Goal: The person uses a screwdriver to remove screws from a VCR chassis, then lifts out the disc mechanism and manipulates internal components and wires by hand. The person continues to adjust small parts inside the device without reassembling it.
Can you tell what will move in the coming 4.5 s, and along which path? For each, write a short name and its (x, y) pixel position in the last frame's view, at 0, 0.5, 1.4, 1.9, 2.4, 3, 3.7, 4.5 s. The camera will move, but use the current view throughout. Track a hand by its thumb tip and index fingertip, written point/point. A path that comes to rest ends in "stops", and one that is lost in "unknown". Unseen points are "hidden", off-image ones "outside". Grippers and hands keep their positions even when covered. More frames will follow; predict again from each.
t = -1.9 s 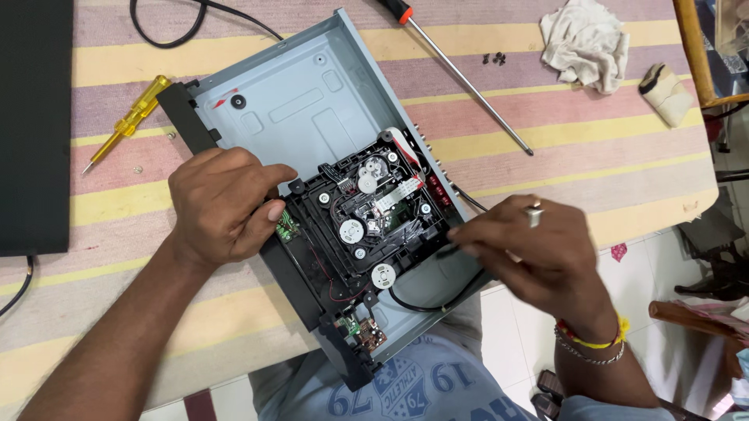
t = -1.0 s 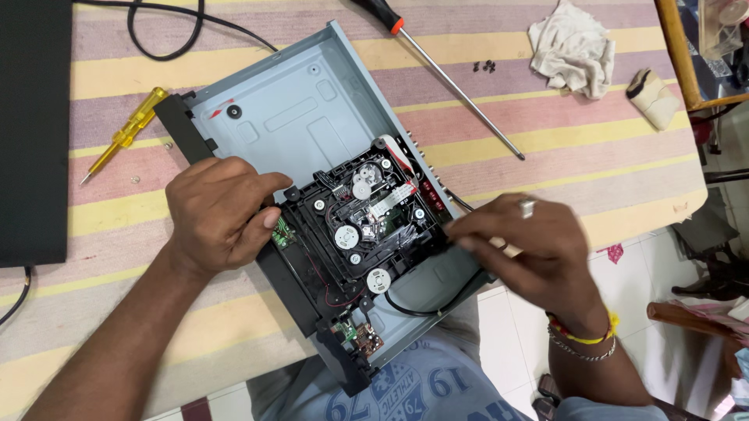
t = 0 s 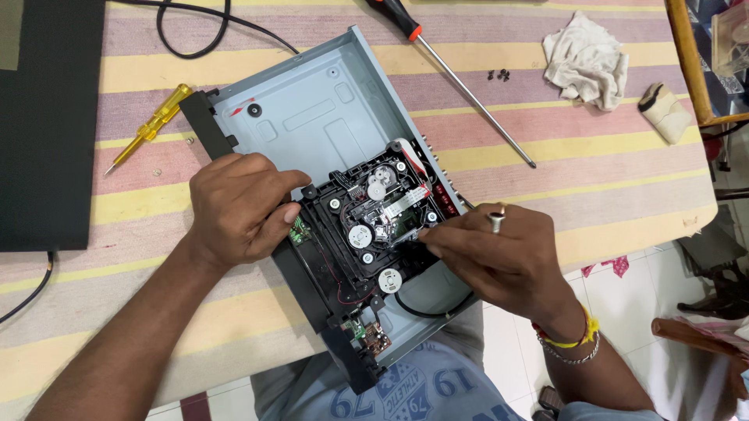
small thin cleaning brush: (408, 236) (403, 239) (376, 252) (402, 237) (442, 223) (418, 232) (390, 243) (376, 240)
right hand: (437, 241)/(429, 227) (426, 251)/(418, 238) (401, 261)/(391, 249) (429, 242)/(421, 231) (462, 225)/(456, 213) (463, 218)/(457, 206) (416, 253)/(408, 240) (404, 249)/(390, 233)

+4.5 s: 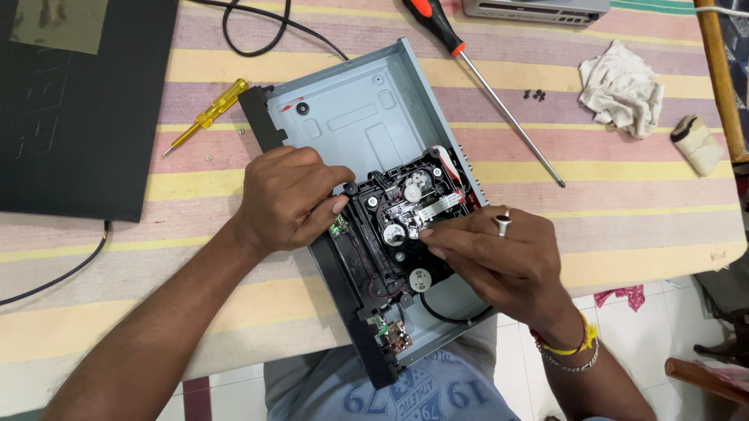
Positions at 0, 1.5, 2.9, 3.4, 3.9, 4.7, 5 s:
small thin cleaning brush: (411, 236) (403, 213) (403, 231) hidden hidden hidden hidden
right hand: (436, 248)/(426, 230) (425, 223)/(422, 205) (423, 234)/(422, 223) (393, 256)/(389, 240) (416, 276)/(411, 265) (469, 257)/(455, 247) (488, 239)/(480, 225)

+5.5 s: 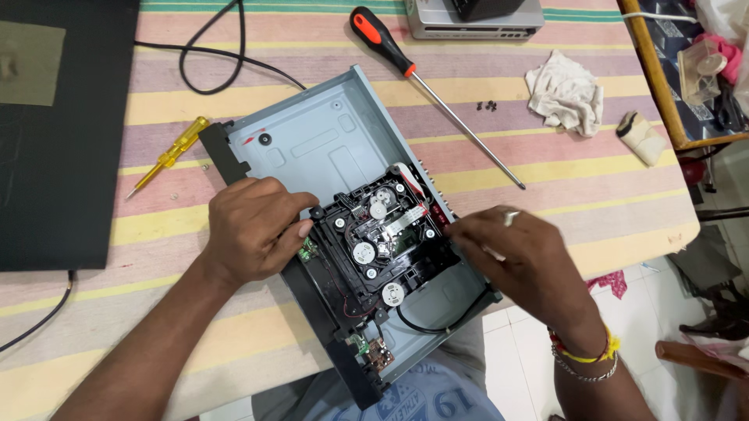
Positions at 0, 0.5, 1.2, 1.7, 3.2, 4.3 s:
small thin cleaning brush: hidden (441, 224) (431, 240) hidden (422, 191) (401, 192)
right hand: (463, 241)/(457, 226) (463, 218)/(455, 206) (467, 252)/(445, 249) (472, 251)/(451, 255) (439, 187)/(431, 171) (418, 190)/(408, 181)

